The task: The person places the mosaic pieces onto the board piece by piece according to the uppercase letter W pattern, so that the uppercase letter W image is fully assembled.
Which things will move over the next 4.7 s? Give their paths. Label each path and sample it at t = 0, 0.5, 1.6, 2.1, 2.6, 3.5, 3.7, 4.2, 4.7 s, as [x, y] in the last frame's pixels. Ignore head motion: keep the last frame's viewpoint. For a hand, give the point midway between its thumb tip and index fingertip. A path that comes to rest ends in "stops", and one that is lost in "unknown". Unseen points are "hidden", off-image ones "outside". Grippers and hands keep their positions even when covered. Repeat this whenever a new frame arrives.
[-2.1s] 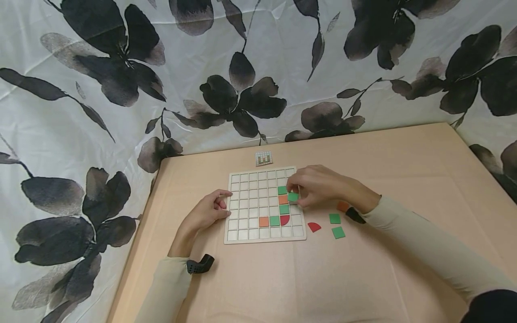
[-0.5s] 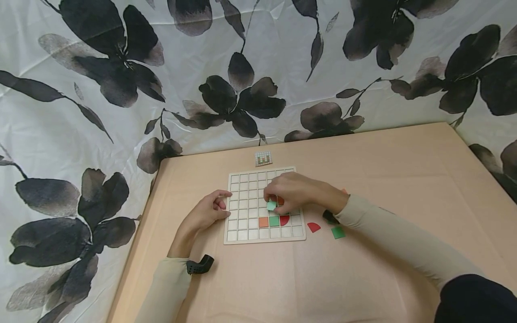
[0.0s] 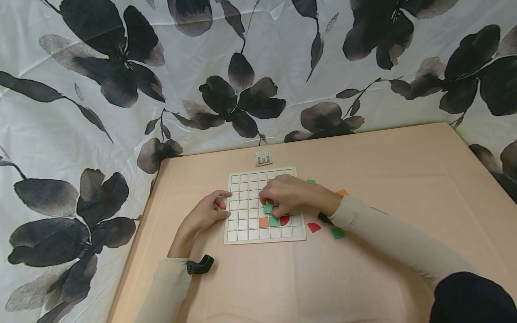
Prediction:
right hand: [269, 209] [265, 211] [263, 211] [274, 201] [288, 193] [314, 197] [322, 198] [338, 198] [342, 196]

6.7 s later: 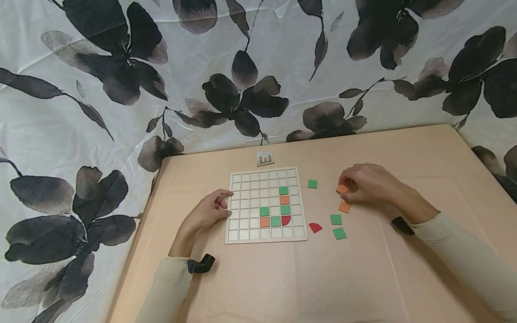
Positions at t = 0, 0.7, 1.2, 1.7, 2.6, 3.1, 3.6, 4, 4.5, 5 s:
orange square mosaic tile: [342, 189] [335, 185] [326, 184] [317, 184] [295, 187] [283, 192] [273, 194] [268, 198] [266, 201] [265, 202]
right hand: [343, 191] [336, 187] [327, 185] [317, 185] [293, 189] [281, 193] [271, 197] [266, 200] [265, 202] [263, 203]

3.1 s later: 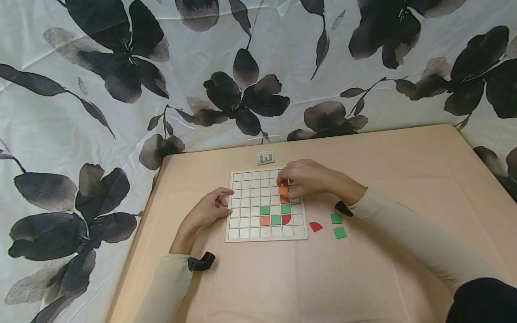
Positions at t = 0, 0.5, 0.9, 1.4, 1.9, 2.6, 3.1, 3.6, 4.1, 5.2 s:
orange square mosaic tile: [284, 190] [274, 193] [268, 196] [266, 200] stops
right hand: [281, 192] [272, 196] [266, 198] [265, 201] [263, 202] [276, 194] [293, 189] [307, 185] [312, 184] [313, 185]

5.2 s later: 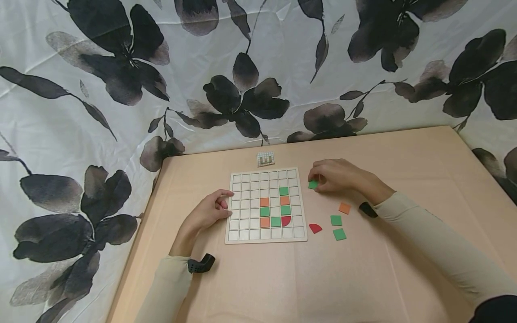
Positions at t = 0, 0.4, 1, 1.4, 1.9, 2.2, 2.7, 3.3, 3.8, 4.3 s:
green square mosaic tile: [313, 185] [315, 184] [320, 195] stops
orange square mosaic tile: [344, 207] [344, 207] [344, 207] [344, 207] [341, 207] [339, 203] [332, 193] [322, 188] stops
right hand: [312, 187] [315, 187] [333, 200] [345, 211] [344, 208] [341, 204] [332, 196] [323, 191] [322, 191] [318, 192]

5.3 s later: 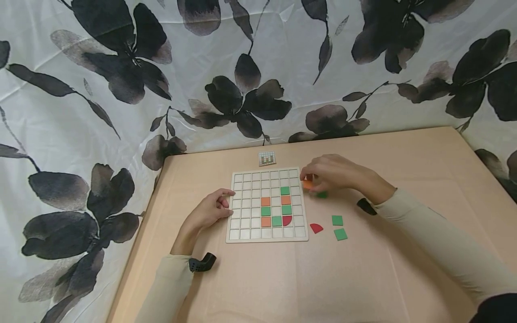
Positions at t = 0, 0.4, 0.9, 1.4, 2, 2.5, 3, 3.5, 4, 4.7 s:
orange square mosaic tile: [307, 185] [301, 185] [289, 189] [279, 193] [269, 195] [256, 199] [247, 203] stops
right hand: [306, 187] [298, 186] [286, 192] [275, 196] [265, 198] [252, 203] [245, 206] [242, 208] [245, 201] [250, 203]

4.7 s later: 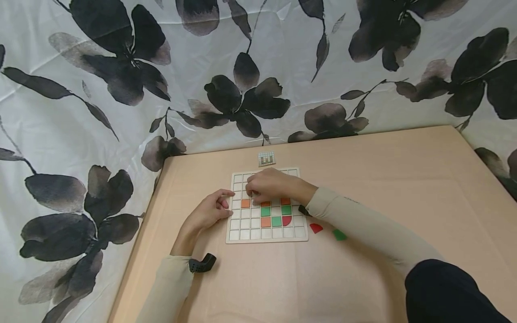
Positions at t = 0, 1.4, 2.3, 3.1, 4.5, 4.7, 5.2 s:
right hand: [251, 201] [286, 188] [319, 193] stops

